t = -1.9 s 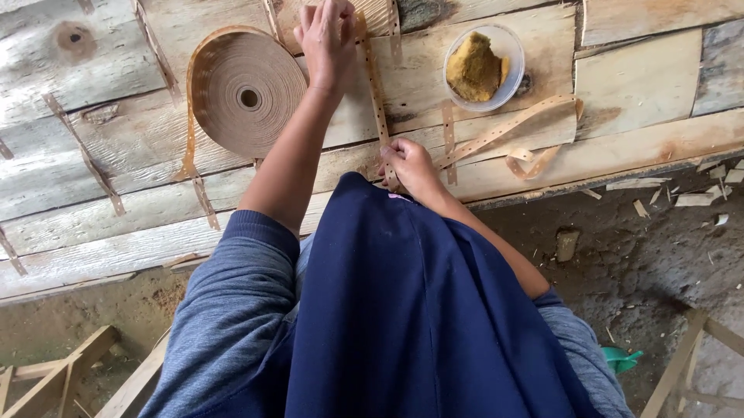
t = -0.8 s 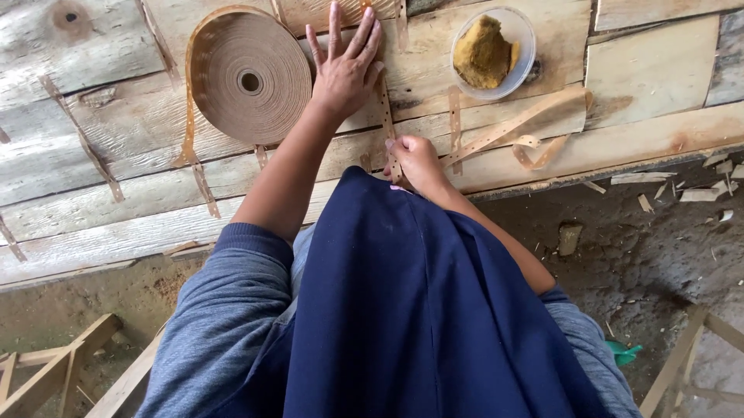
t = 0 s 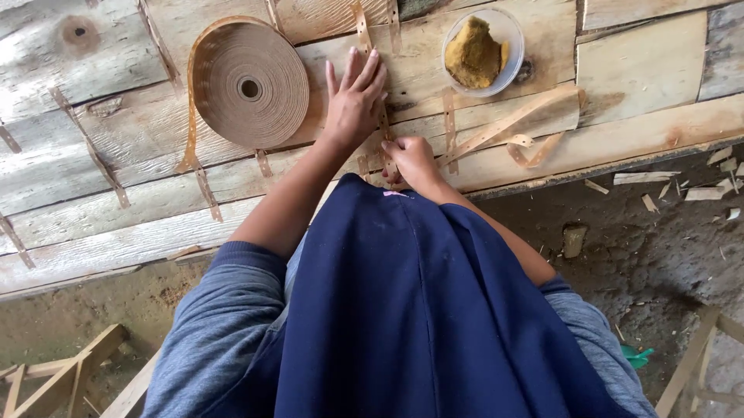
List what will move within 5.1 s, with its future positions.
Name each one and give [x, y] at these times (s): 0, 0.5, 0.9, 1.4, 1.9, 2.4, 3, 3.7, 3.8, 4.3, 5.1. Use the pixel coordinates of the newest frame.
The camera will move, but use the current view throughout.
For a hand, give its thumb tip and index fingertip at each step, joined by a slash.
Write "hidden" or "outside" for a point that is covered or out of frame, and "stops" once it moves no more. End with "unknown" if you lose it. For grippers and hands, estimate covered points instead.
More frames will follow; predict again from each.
perforated brown paper tape strip: [392, 168] [389, 170] [391, 173] [508, 130] [519, 109] [521, 105] [521, 98] [525, 99] [526, 87] [532, 93] [536, 109]
left hand: [384, 96]/[385, 65] [385, 108]/[385, 67] [393, 139]/[386, 66] [393, 142]/[386, 66] [393, 144]/[386, 67] [391, 146]/[385, 67] [393, 147]/[386, 68] [394, 148]/[386, 68] [393, 147]/[384, 67] [394, 143]/[354, 65] [396, 148]/[366, 64]
right hand: [382, 141]/[384, 162] [380, 143]/[384, 162] [381, 143]/[394, 163] [389, 143]/[386, 161] [366, 46]/[388, 32] [365, 36]/[386, 19] [352, 13]/[387, 5] [364, 17]/[390, 3] [361, 38]/[387, 14] [362, 61]/[395, 25] [381, 130]/[402, 95]

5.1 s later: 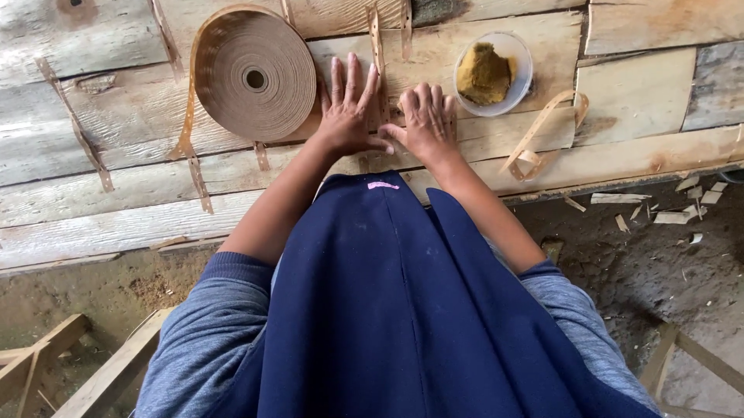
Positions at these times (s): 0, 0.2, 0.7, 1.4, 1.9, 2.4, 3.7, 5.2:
left hand: [397, 152]/[374, 66] [393, 117]/[374, 65] [440, 49]/[434, 4] [431, 54]/[424, 8] [425, 82]/[429, 33] outside outside [437, 45]/[435, 2]
right hand: [383, 133]/[408, 100] [378, 144]/[407, 117] [404, 146]/[417, 144] [400, 154]/[411, 144] [403, 153]/[418, 149] [403, 157]/[415, 154] stops

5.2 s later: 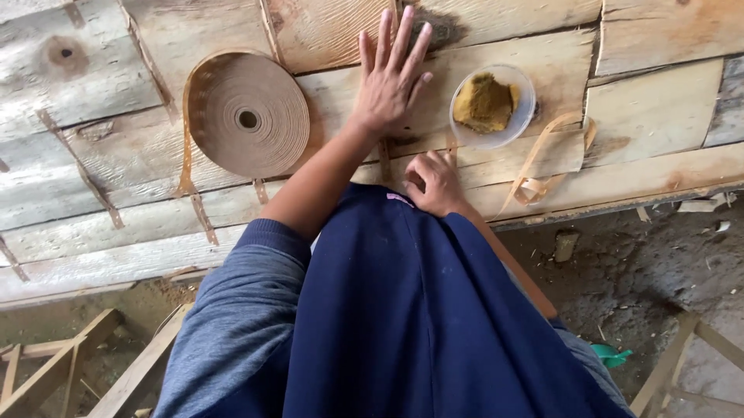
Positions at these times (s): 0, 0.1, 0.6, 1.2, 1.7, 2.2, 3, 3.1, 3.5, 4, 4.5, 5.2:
perforated brown paper tape strip: [534, 151] [532, 158] [531, 159] [459, 196] [510, 138] [517, 96] [485, 156] [492, 173] [378, 188] [345, 168] [332, 145] [408, 223]
left hand: [432, 74]/[428, 29] [427, 73]/[419, 26] [429, 121]/[430, 85] [452, 159]/[460, 119] [465, 175]/[468, 192] [490, 142]/[492, 172] [513, 137]/[510, 172] [550, 181]/[534, 208] [380, 183]/[395, 194] [343, 192]/[346, 173] [322, 175]/[335, 170] [398, 242]/[421, 229]
right hand: [407, 182]/[413, 178] [409, 181]/[414, 175] [410, 184]/[414, 178] [471, 194]/[462, 164] [621, 89]/[626, 54] [629, 48]/outside [471, 146]/[454, 110] [460, 154]/[454, 110] [478, 137]/[448, 122] [340, 99]/[329, 73] [341, 111]/[331, 87] [413, 126]/[368, 142]

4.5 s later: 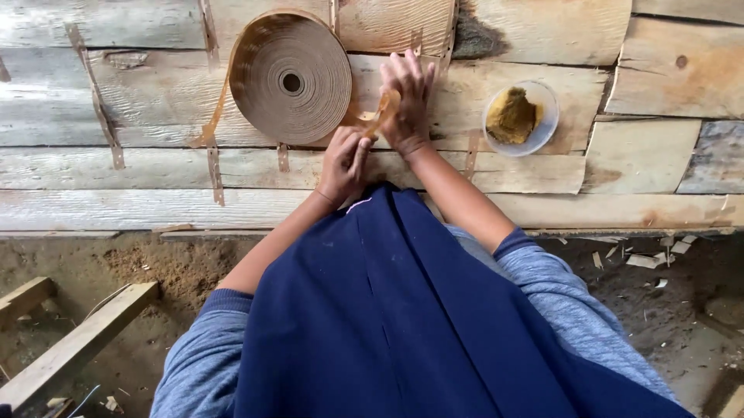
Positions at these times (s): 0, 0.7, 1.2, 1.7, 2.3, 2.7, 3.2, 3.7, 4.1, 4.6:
perforated brown paper tape strip: [381, 114] [461, 188] outside outside outside outside stops
left hand: [366, 141]/[376, 140] [449, 204]/[466, 199] [632, 177]/[662, 134] outside outside outside outside outside outside outside
right hand: [384, 90]/[382, 65] [496, 90]/[446, 100] outside outside outside outside outside outside outside outside

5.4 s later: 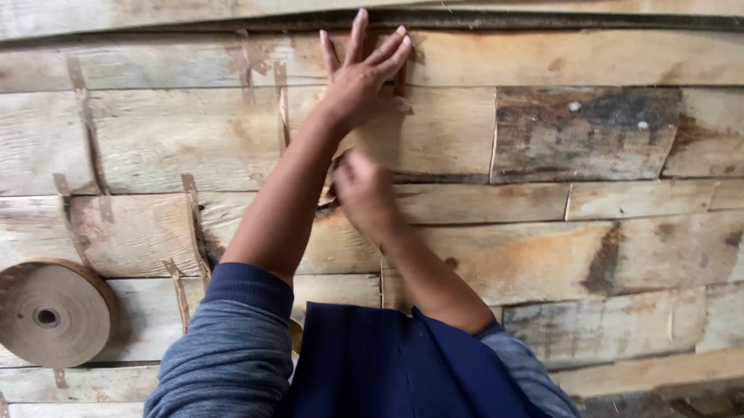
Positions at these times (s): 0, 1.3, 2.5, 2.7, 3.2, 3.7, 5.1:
perforated brown paper tape strip: [337, 180] [408, 175] [416, 189] [418, 190] [429, 191] [460, 186] [265, 370]
left hand: [407, 112]/[409, 39] [406, 103]/[403, 33] [415, 111]/[406, 25] [414, 120]/[406, 24] [372, 75]/[404, 18] [404, 97]/[416, 79] [253, 392]/[264, 412]
right hand: [343, 164]/[340, 177] [416, 30]/[459, 18] [404, 72]/[445, 33] [400, 88]/[450, 39] [390, 116]/[443, 76] [507, 138]/[511, 130] [282, 390]/[294, 392]

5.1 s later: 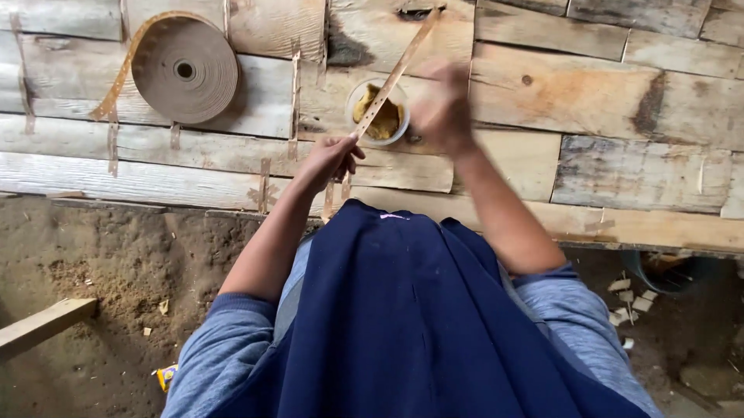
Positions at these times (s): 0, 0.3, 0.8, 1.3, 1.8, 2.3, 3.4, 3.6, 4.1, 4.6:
perforated brown paper tape strip: [374, 110] [376, 107] [336, 130] [436, 140] [425, 109] [361, 114] [406, 77] [457, 90] [530, 97] [480, 77]
left hand: [359, 134]/[362, 159] [361, 132]/[362, 154] [317, 136]/[319, 190] [427, 156]/[442, 146] [400, 70]/[400, 56] [350, 101]/[343, 87] [399, 42]/[406, 3] [457, 69]/outside outside outside
right hand: [405, 90]/[424, 72] [376, 152]/[358, 117] [384, 155]/[364, 118] [437, 96]/[421, 97] [435, 126]/[434, 133] [359, 143]/[369, 109] [411, 118]/[407, 101] [458, 133]/[459, 138] [534, 166]/[525, 177] [473, 146]/[470, 157]

